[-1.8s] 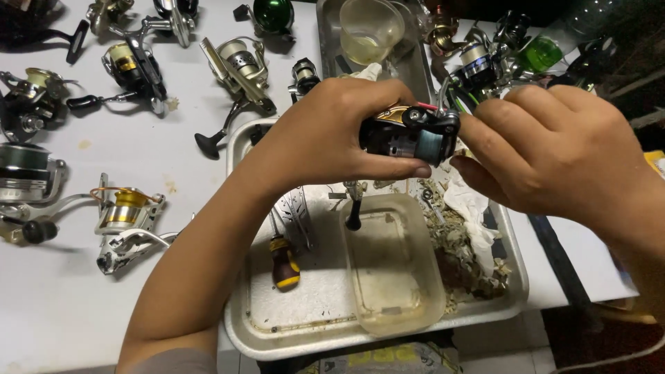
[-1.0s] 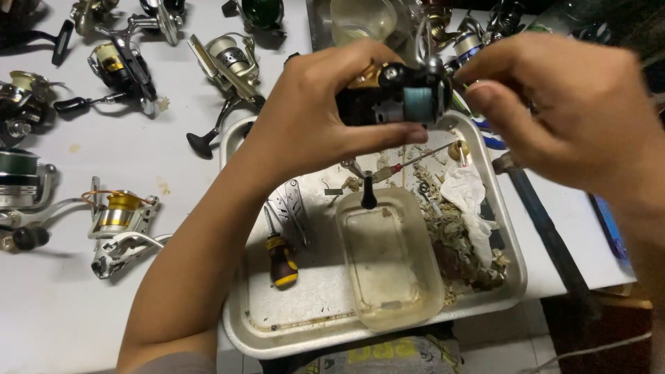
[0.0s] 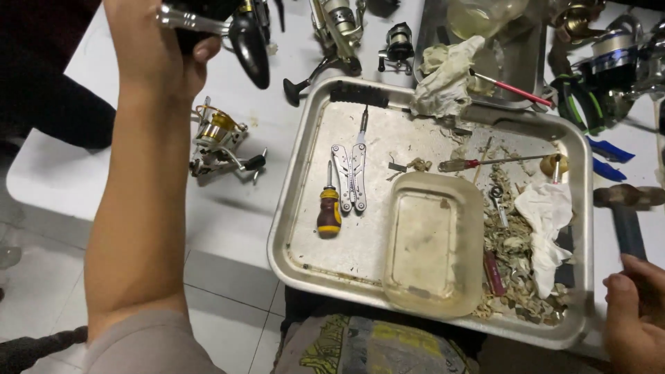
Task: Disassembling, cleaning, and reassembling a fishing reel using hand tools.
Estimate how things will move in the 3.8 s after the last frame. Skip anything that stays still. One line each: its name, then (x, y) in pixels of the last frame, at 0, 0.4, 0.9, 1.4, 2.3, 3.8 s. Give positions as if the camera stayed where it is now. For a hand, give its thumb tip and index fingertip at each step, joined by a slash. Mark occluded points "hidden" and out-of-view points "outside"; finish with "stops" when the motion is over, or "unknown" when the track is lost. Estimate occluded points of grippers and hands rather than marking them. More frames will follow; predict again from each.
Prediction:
black spinning reel with teal line: (203, 16) (240, 54) (488, 242) (504, 272) (415, 179) (240, 38)
left hand: outside (244, 58)/(241, 35) (507, 299)/(503, 214) (534, 350)/(540, 255) (389, 157)/(428, 131) (265, 57)/(229, 25)
right hand: (619, 275)/(627, 258) (597, 263)/(599, 250) (555, 254)/(561, 223) (591, 272)/(582, 273) (592, 276)/(596, 250) (563, 266)/(572, 251)

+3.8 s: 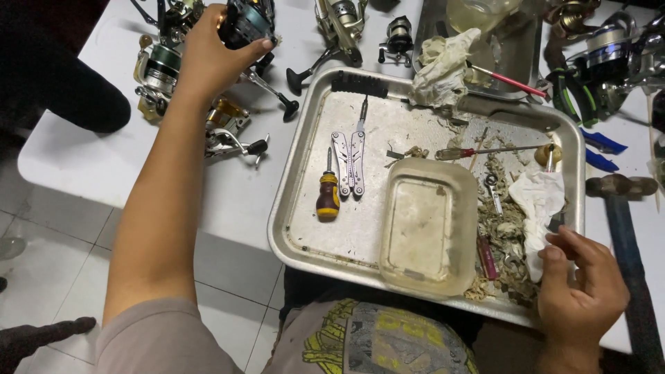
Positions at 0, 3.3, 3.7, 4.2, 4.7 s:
black spinning reel with teal line: (244, 23) (247, 38) stops
left hand: (267, 43)/(234, 12) (335, 134)/(356, 132) (431, 204)/(468, 192) (438, 190)/(458, 176) (306, 159)/(303, 158)

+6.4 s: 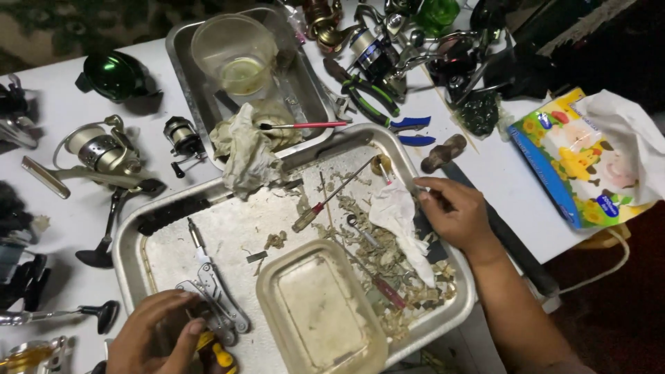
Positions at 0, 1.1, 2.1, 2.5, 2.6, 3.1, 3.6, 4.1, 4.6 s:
spinning reel with blue-rimmed spool and white line: (374, 56) (374, 56) (369, 57) (381, 38) (382, 29) (238, 137) (210, 161) (232, 199) (230, 196)
left hand: (202, 318)/(193, 297) (201, 252)/(179, 275) (187, 284)/(163, 311) (188, 290)/(167, 306) (200, 295)/(187, 281) (253, 246)/(192, 130) (226, 198)/(194, 156) (255, 235)/(226, 173) (254, 229)/(219, 173)
right hand: (420, 195)/(416, 182) (423, 200)/(412, 188) (374, 65)/(396, 50) (387, 48)/(412, 24) (392, 42)/(414, 28) (259, 180)/(256, 129) (274, 141)/(249, 119) (258, 168)/(239, 172) (265, 168)/(251, 164)

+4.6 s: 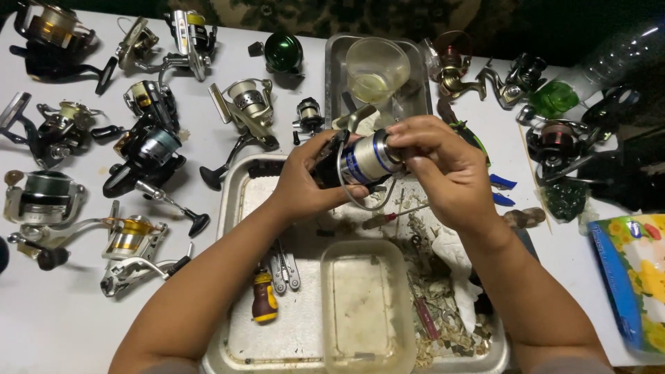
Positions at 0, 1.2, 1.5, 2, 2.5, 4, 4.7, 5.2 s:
spinning reel with blue-rimmed spool and white line: (355, 163) (366, 170) stops
left hand: (368, 195)/(360, 142) (370, 198)/(351, 157) (372, 196)/(353, 157) (373, 194)/(354, 157) stops
right hand: (404, 150)/(396, 143) (410, 172)/(413, 152) (415, 156)/(412, 145) (409, 162)/(405, 153) (411, 162)/(407, 151) (421, 154)/(414, 150) (413, 166)/(411, 150) (416, 162)/(412, 150)

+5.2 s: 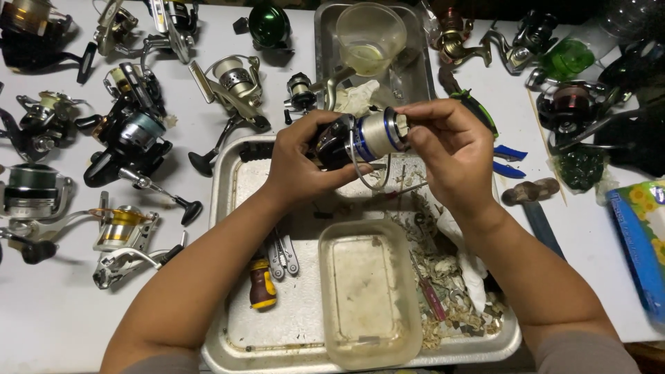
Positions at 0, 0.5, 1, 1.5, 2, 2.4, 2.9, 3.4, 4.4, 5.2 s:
left hand: (369, 166)/(349, 123) (368, 166)/(348, 123) (367, 164)/(346, 123) (369, 167)/(349, 124) (369, 169)/(349, 125) (371, 170)/(349, 124) (370, 172)/(349, 125) (374, 176)/(354, 128) (372, 173)/(352, 123) (376, 178)/(357, 127)
right hand: (413, 126)/(407, 114) (413, 128)/(408, 116) (417, 125)/(411, 110) (413, 127)/(409, 139) (410, 126)/(407, 130) (411, 135)/(404, 130) (403, 135)/(414, 135) (413, 126)/(410, 122) (421, 137)/(416, 120) (416, 135)/(415, 141)

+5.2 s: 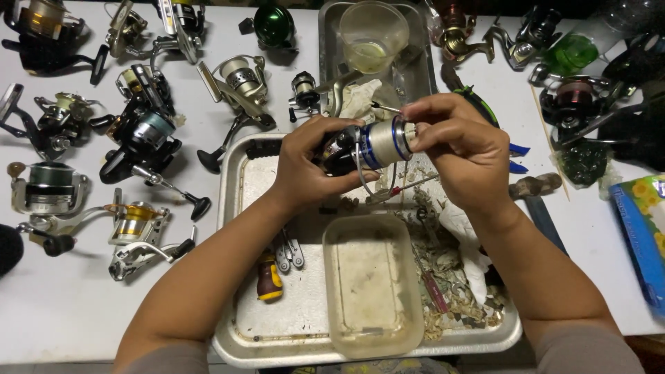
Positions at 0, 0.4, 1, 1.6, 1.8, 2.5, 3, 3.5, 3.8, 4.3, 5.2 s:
right hand: (416, 133)/(414, 138) (417, 134)/(411, 130) (414, 137)/(408, 133) (407, 140)/(410, 117) (409, 139)/(404, 131) (411, 140)/(405, 142) (411, 137)/(408, 120) (414, 138)/(411, 121) (417, 136)/(417, 134) (419, 139)/(417, 139) (414, 142)/(415, 123)

